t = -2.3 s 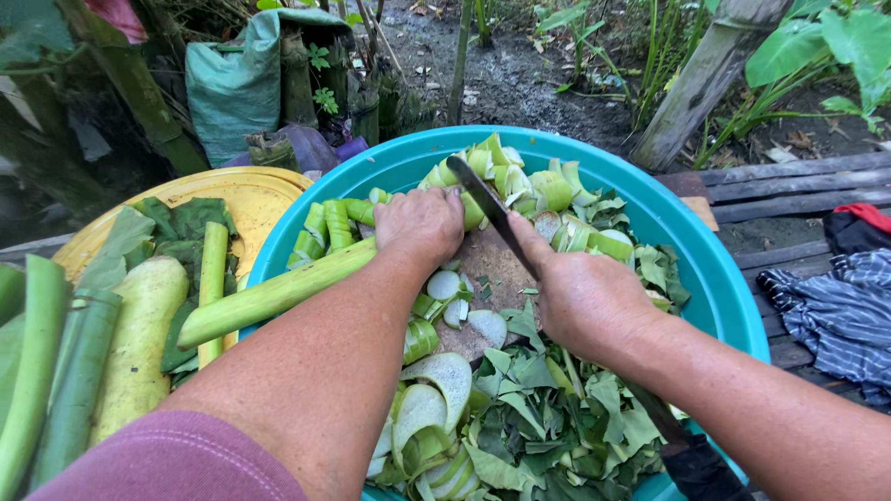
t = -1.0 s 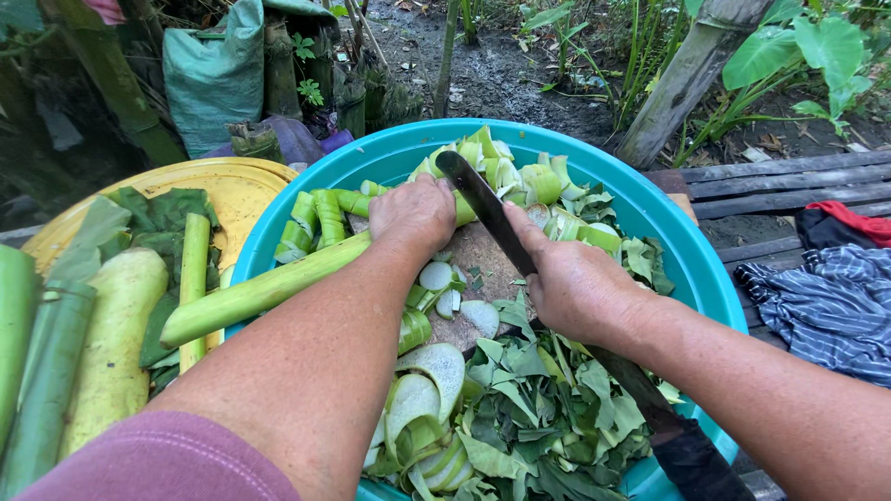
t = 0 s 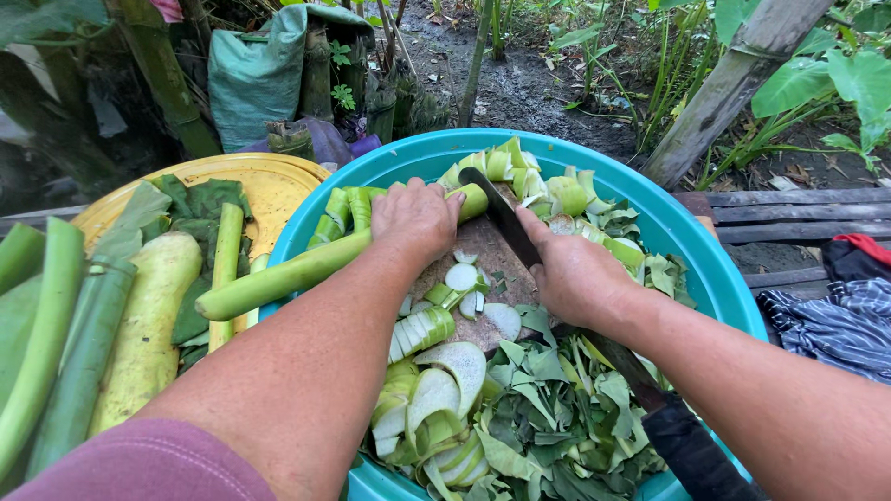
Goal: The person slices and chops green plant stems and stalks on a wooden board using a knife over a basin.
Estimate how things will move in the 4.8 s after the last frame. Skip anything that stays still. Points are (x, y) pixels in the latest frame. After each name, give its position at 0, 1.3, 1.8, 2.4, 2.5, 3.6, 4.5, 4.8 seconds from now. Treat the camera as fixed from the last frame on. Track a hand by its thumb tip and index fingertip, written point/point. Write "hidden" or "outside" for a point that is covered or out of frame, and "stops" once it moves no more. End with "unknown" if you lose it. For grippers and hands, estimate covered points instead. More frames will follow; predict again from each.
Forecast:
long black-handled knife: (607, 349) (607, 350) (616, 363) (599, 355) (598, 356) (589, 352) (591, 336) (576, 331)
long green plant stalk: (341, 253) (340, 249) (341, 249) (345, 255) (336, 258) (339, 251) (332, 237) (335, 238)
left hand: (462, 199)/(437, 201) (471, 230)/(439, 202) (468, 229)/(438, 202) (463, 233)/(438, 194) (449, 238)/(423, 203) (433, 244)/(388, 220) (443, 199)/(413, 186) (450, 232)/(423, 192)
right hand: (544, 273)/(522, 201) (537, 264)/(517, 196) (543, 270)/(519, 193) (530, 283)/(507, 208) (530, 278)/(510, 206) (518, 281)/(511, 204) (532, 263)/(521, 190) (523, 262)/(513, 194)

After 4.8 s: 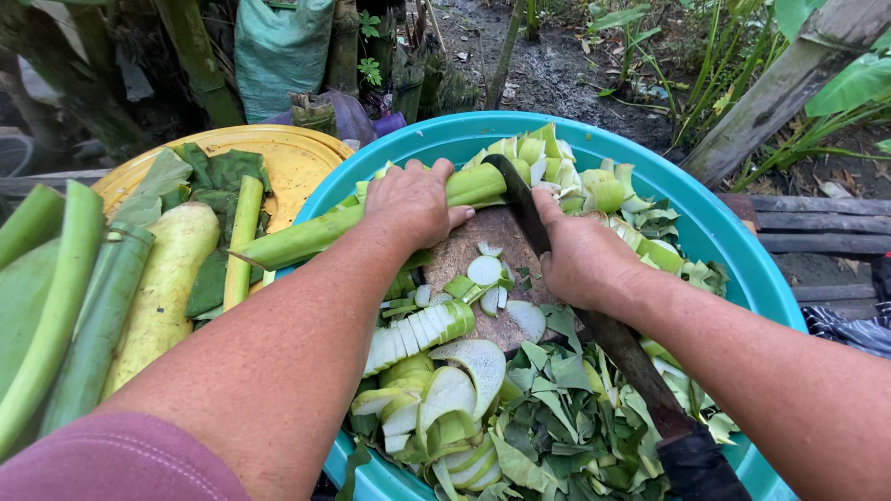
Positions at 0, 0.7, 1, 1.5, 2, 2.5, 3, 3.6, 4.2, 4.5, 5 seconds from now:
long black-handled knife: (608, 334) (633, 363) (606, 328) (631, 359) (604, 336) (633, 362) (606, 344) (622, 360) (607, 342) (633, 371) (603, 342)
long green plant stalk: (354, 220) (363, 222) (357, 224) (360, 219) (355, 226) (359, 222) (358, 227) (372, 223) (364, 235) (372, 230) (362, 236)
left hand: (476, 219)/(448, 174) (470, 184)/(443, 175) (466, 195)/(443, 176) (469, 195)/(444, 171) (470, 198)/(447, 171) (469, 197)/(444, 172) (466, 198)/(442, 168) (464, 188)/(438, 177) (444, 185)/(449, 159) (463, 201)/(445, 192) (459, 215)/(440, 180)
right hand: (554, 256)/(547, 180) (565, 265)/(547, 176) (551, 257)/(528, 178) (571, 258)/(555, 174) (545, 262)/(523, 180) (571, 256)/(553, 167) (545, 265)/(520, 184) (557, 255)/(535, 168) (546, 262)/(528, 185) (569, 270)/(553, 184) (538, 261)/(524, 184)

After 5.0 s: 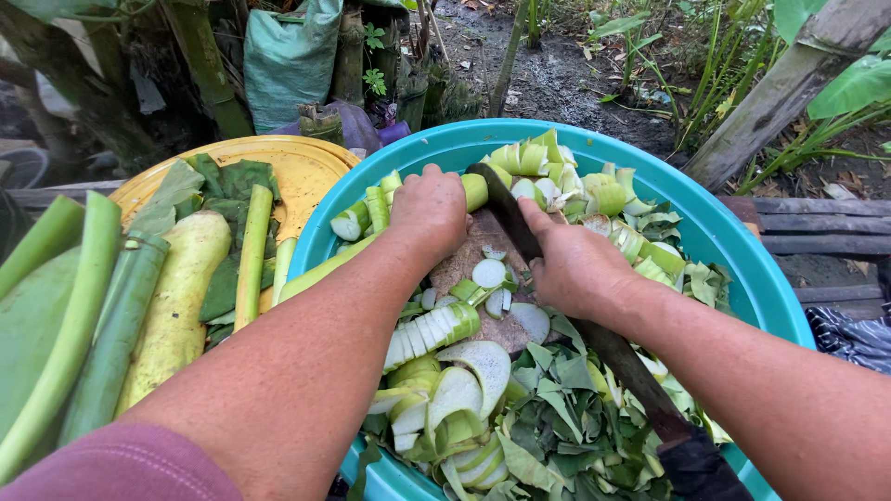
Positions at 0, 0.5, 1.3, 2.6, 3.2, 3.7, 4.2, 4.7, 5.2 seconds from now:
long black-handled knife: (610, 347) (637, 368) (630, 363) (599, 339) (623, 369) (606, 355) (623, 367) (610, 353) (598, 349)
long green plant stalk: (376, 241) (384, 237) (402, 226) (401, 232) (407, 237) (396, 243) (392, 244) stops
left hand: (469, 222)/(452, 189) (485, 194)/(461, 189) (465, 166)/(441, 188) (476, 203)/(455, 205) (465, 194)/(451, 198) (469, 234)/(451, 182) (472, 208)/(453, 208) (475, 225)/(452, 200) (472, 205)/(455, 197)
right hand: (547, 267)/(533, 192) (570, 273)/(561, 191) (562, 272)/(551, 193) (538, 261)/(527, 190) (559, 276)/(545, 196) (539, 274)/(523, 199) (553, 269)/(538, 191) (545, 268)/(528, 190) (536, 270)/(516, 196)

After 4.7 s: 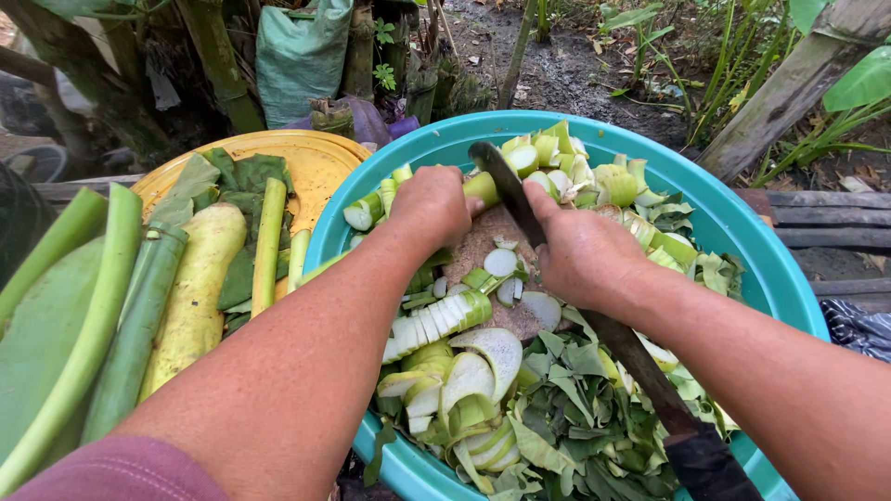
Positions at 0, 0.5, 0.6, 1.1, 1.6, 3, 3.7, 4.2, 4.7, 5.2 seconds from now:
long black-handled knife: (615, 337) (603, 333) (605, 330) (625, 348) (623, 339) (651, 347) (642, 327) (652, 355) (628, 323) (647, 345)
long green plant stalk: (394, 231) (397, 226) (396, 228) (404, 218) (404, 220) (420, 204) (439, 205) (435, 204) (431, 204) (438, 203)
left hand: (480, 213)/(457, 189) (477, 193)/(460, 185) (481, 217)/(461, 177) (478, 212)/(457, 178) (473, 214)/(455, 183) (506, 196)/(490, 170) (506, 200)/(497, 168) (501, 202)/(484, 176) (501, 202)/(482, 164) (494, 198)/(476, 175)
right hand: (550, 253)/(533, 177) (541, 256)/(521, 184) (545, 252)/(528, 181) (557, 249)/(541, 172) (556, 251)/(536, 168) (587, 256)/(579, 176) (576, 247)/(561, 172) (587, 255)/(566, 174) (571, 248)/(553, 176) (583, 251)/(565, 171)

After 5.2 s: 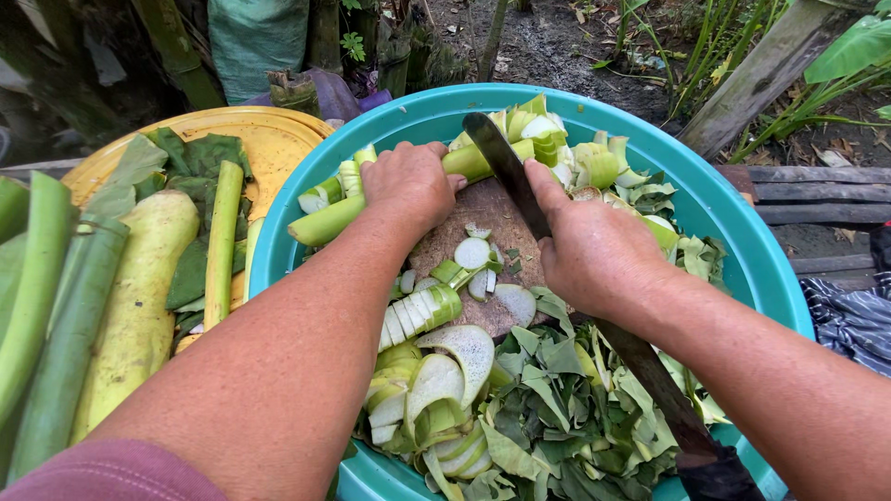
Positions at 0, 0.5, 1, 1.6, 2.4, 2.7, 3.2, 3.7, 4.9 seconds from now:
long black-handled knife: (629, 348) (593, 322) (622, 346) (592, 327) (616, 339) (611, 347) (611, 350) (566, 308) (592, 332)
long green plant stalk: (404, 191) (382, 197) (404, 188) (391, 196) (389, 197) (397, 193) (399, 192) (394, 200) (402, 186)
left hand: (465, 185)/(445, 159) (458, 186)/(445, 159) (463, 183)/(443, 160) (458, 186)/(439, 161) (444, 198)/(423, 172) (447, 197)/(424, 174) (445, 197)/(425, 175) (441, 198)/(426, 172) (451, 191)/(431, 172)
right hand: (560, 245)/(541, 155) (534, 242)/(514, 161) (553, 241)/(534, 148) (532, 243)/(507, 160) (541, 235)/(512, 145) (536, 247)/(496, 155) (539, 254)/(495, 152) (508, 238)/(471, 152) (526, 240)/(500, 155)

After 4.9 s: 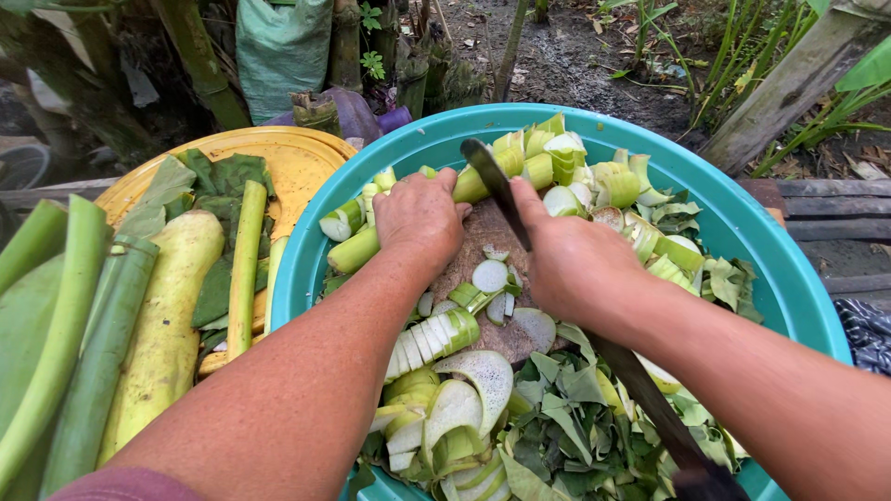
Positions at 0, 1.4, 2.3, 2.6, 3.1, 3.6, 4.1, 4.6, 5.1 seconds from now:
long black-handled knife: (618, 359) (615, 350) (604, 350) (611, 362) (577, 318) (571, 322) (578, 327) (591, 330) (601, 328)
long green plant stalk: (425, 207) (433, 206) (424, 208) (427, 206) (424, 208) (434, 206) (434, 200) (440, 196) (443, 197)
left hand: (473, 212)/(453, 193) (469, 215)/(447, 187) (464, 217)/(442, 194) (464, 214)/(443, 189) (467, 209)/(443, 191) (455, 226)/(441, 178) (448, 217)/(430, 191) (458, 215)/(444, 184) (458, 214)/(440, 186)
right hand: (549, 263)/(522, 178) (540, 262)/(519, 183) (526, 256)/(508, 171) (533, 263)/(509, 174) (509, 237)/(486, 157) (506, 246)/(481, 166) (504, 242)/(484, 173) (515, 248)/(502, 169) (530, 248)/(513, 168)

